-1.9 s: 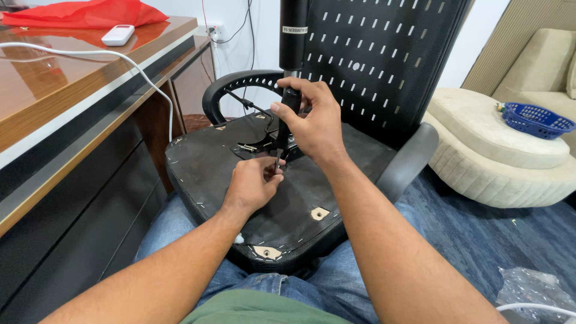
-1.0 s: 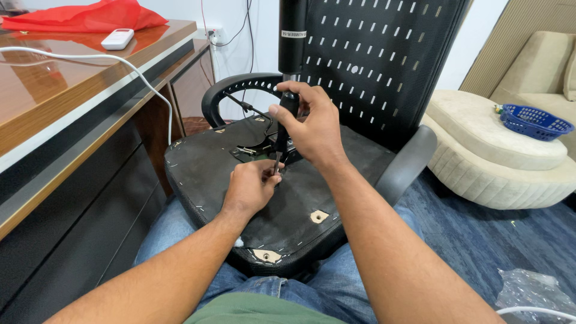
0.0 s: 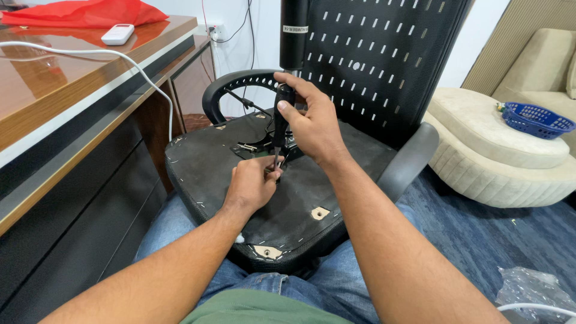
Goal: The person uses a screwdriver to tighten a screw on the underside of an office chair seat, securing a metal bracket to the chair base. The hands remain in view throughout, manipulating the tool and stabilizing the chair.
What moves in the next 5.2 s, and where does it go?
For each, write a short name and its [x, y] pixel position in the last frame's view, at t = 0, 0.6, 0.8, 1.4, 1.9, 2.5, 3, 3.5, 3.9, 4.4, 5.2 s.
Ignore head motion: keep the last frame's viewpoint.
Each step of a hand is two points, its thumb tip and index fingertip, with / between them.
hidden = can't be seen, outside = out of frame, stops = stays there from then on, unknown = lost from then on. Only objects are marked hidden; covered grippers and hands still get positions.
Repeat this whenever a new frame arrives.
right hand: [282, 105]/[276, 76] [270, 113]/[278, 88] [280, 102]/[279, 80] [277, 107]/[277, 83] [284, 102]/[281, 77] [275, 110]/[282, 88] [288, 105]/[278, 85] [282, 107]/[286, 89] [290, 98]/[284, 78] [289, 91]/[282, 88] [277, 101]/[293, 92]

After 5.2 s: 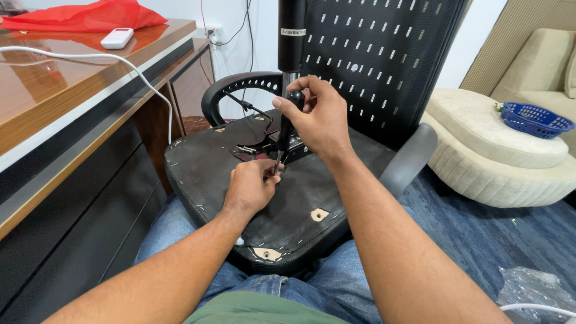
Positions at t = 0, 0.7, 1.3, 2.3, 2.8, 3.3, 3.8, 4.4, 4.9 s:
right hand: [277, 104]/[292, 95] [277, 110]/[276, 88] [289, 107]/[284, 78] [283, 109]/[281, 87] [282, 106]/[277, 91] [290, 95]/[293, 90] [286, 103]/[294, 94] [292, 106]/[291, 82] [288, 104]/[297, 97]

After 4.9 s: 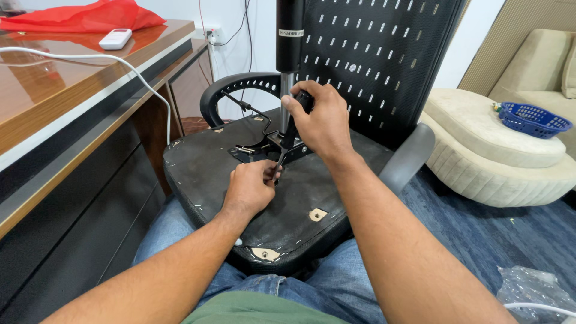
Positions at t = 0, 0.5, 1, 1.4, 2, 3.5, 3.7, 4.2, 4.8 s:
right hand: [287, 104]/[296, 97] [285, 110]/[285, 87] [299, 102]/[300, 85] [288, 106]/[293, 90] [296, 105]/[298, 87] [306, 106]/[308, 92] [305, 103]/[313, 95] [299, 105]/[304, 87] [301, 110]/[305, 86]

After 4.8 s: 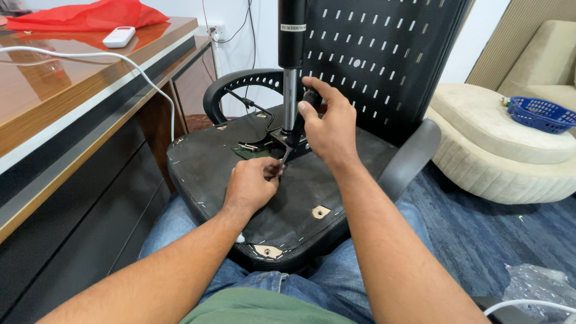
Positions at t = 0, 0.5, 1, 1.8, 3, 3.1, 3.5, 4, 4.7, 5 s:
black-handled screwdriver: [297, 130] [296, 127] [296, 128] [294, 128] [291, 131] [291, 131] [285, 134] [283, 133] [293, 129] [292, 130]
right hand: [302, 107]/[306, 83] [304, 102]/[308, 77] [307, 106]/[299, 80] [301, 105]/[302, 82] [288, 105]/[289, 88] [282, 106]/[290, 91] [287, 95]/[289, 79] [278, 102]/[282, 86] [298, 98]/[297, 78] [281, 99]/[292, 86]

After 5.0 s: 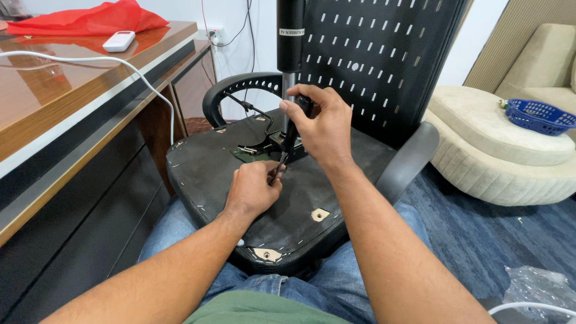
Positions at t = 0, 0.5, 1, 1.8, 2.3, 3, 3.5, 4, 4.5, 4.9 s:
right hand: [280, 103]/[291, 90] [300, 98]/[300, 81] [286, 101]/[295, 88] [292, 106]/[293, 86] [302, 101]/[296, 86] [287, 105]/[291, 92] [300, 102]/[292, 81] [280, 103]/[292, 96] [295, 101]/[291, 88] [299, 97]/[298, 85]

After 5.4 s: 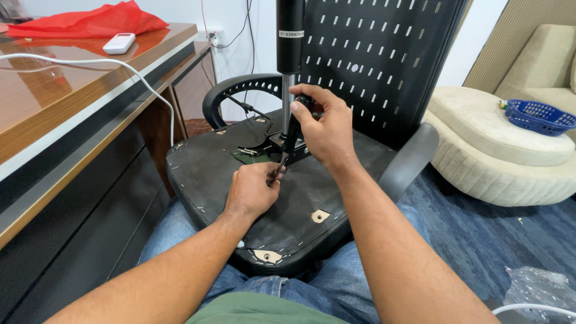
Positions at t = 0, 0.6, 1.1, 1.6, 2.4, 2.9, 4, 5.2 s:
right hand: [293, 105]/[292, 90] [294, 103]/[291, 89] [295, 116]/[288, 87] [286, 102]/[292, 89] [276, 112]/[294, 100] [283, 115]/[279, 89] [278, 118]/[282, 97] [281, 114]/[281, 95]

